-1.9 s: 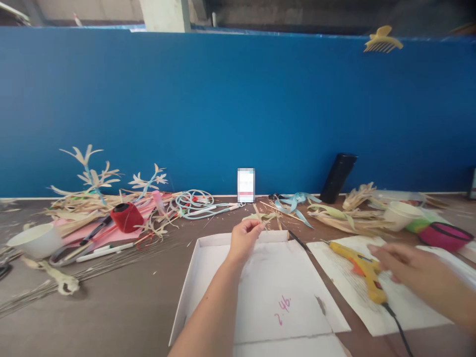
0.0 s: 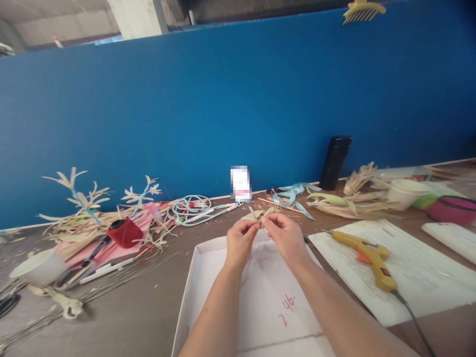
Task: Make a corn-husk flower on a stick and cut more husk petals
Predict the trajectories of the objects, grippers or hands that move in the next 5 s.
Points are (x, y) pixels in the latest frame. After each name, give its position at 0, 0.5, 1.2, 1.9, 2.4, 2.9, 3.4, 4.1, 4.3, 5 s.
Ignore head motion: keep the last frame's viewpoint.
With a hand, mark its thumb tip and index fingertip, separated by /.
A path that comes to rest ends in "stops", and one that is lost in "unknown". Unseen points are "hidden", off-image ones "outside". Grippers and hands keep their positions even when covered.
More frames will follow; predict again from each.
right hand: (264, 218)/(262, 222) (264, 219)/(262, 225) (263, 219)/(261, 225) (264, 216)/(262, 223) (265, 221)/(264, 213) (290, 206)/(288, 208) (267, 214)/(263, 217) (264, 218)/(265, 212) (264, 218)/(266, 211) (267, 217)/(266, 215)

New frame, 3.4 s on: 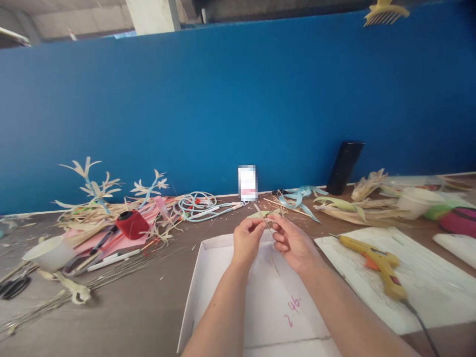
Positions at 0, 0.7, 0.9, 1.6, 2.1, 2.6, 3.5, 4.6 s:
right hand: (276, 214)/(271, 216) (273, 218)/(274, 212) (273, 218)/(275, 211) (276, 217)/(275, 215) (269, 225)/(265, 217) (272, 222)/(267, 218) (272, 223)/(269, 221) (268, 226)/(267, 223)

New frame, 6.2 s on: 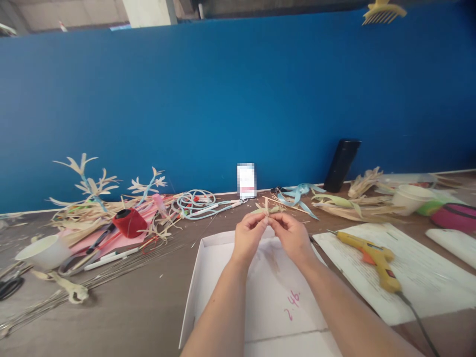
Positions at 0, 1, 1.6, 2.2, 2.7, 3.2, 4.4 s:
small corn-husk flower: (267, 211) (266, 212) (255, 207) (241, 207) (244, 207) (244, 207) (257, 206)
right hand: (270, 218)/(268, 220) (268, 219)/(265, 220) (278, 212)/(277, 207) (293, 221)/(294, 227) (306, 241)/(301, 242) unknown

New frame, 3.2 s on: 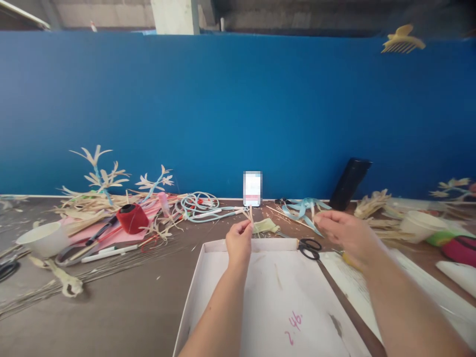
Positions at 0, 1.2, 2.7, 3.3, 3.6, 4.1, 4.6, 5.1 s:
small corn-husk flower: (249, 215) (263, 216) (264, 219) (254, 216) (253, 215) (238, 223) (265, 225) (265, 224)
left hand: (251, 223)/(252, 220) (267, 226)/(267, 224) (267, 226)/(266, 224) (258, 223)/(256, 221) (256, 224)/(254, 221) (236, 231)/(236, 230) (262, 229)/(261, 225) (261, 233)/(263, 228)

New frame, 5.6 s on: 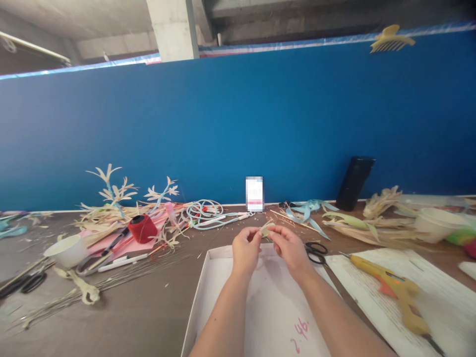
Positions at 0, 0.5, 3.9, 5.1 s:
small corn-husk flower: (266, 228) (268, 230) (249, 218) (256, 231)
black scissors: (318, 255) (318, 255) (328, 187) (278, 222)
left hand: (261, 231)/(262, 231) (266, 233)/(265, 237) (250, 223)/(250, 226) (255, 226)/(254, 228)
right hand: (269, 231)/(267, 229) (273, 227)/(272, 229) (316, 201)/(317, 192) (269, 230)/(271, 221)

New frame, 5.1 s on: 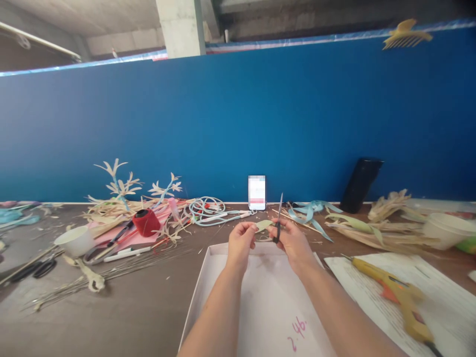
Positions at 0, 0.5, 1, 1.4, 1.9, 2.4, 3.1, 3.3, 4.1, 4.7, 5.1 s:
small corn-husk flower: (257, 229) (264, 227) (263, 230) (249, 224) (248, 222) (249, 221) (252, 222) (254, 223) (260, 231) (261, 232) (260, 228)
black scissors: (279, 221) (283, 226) (276, 227) (262, 236) (264, 245) (270, 235) (319, 255) (325, 267) (331, 282) stops
thin wooden stick: (296, 220) (296, 220) (296, 220) (296, 220) (296, 220) (296, 220) (296, 220) (296, 220) (293, 219) (304, 201) (280, 203)
left hand: (256, 224)/(255, 227) (262, 227)/(260, 225) (261, 227)/(260, 229) (251, 222)/(250, 225) (248, 222)/(249, 224) (251, 223)/(250, 223) (256, 227)/(254, 227) (257, 229)/(255, 228) (262, 231)/(258, 230) stops
right hand: (270, 228)/(273, 220) (272, 229)/(276, 222) (266, 232)/(270, 225) (259, 239)/(256, 234) (259, 245)/(254, 238) (264, 236)/(270, 228) (315, 254)/(327, 261) (329, 272)/(341, 278) (317, 229)/(315, 233) (310, 221)/(316, 225) (288, 227)/(280, 223)

